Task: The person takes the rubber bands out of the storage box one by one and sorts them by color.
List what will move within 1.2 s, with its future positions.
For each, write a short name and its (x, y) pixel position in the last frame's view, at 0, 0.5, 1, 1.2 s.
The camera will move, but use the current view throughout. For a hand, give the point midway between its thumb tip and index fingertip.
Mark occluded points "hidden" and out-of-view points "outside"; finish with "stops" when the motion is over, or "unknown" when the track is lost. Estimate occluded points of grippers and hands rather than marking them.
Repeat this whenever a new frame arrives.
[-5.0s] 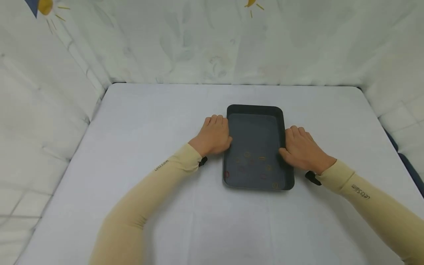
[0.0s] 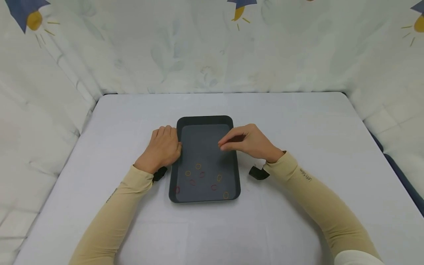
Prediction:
yellow rubber band: (219, 146) (231, 135) (240, 126) (242, 127)
right hand: (215, 148) (227, 135) (235, 126) (237, 125)

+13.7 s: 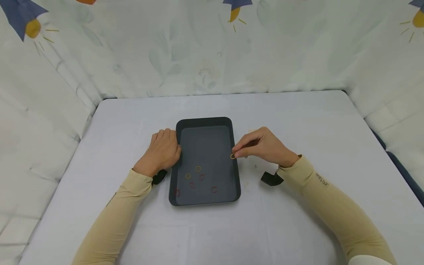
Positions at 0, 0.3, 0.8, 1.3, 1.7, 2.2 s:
yellow rubber band: (233, 156) (240, 139) (248, 128) (253, 123) (257, 125) (259, 128)
right hand: (229, 155) (237, 138) (244, 126) (249, 122) (252, 122) (256, 123)

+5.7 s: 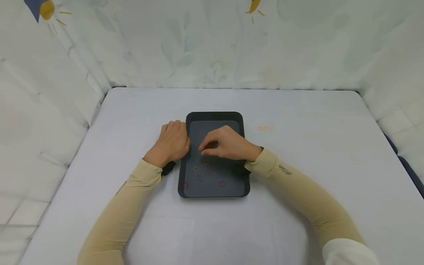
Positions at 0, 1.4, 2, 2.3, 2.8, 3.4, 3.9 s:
yellow rubber band: (205, 162) (203, 164) (202, 164) (201, 164) (202, 160) (204, 156) (207, 152)
right hand: (194, 155) (196, 168) (195, 166) (195, 165) (197, 161) (199, 157) (202, 152)

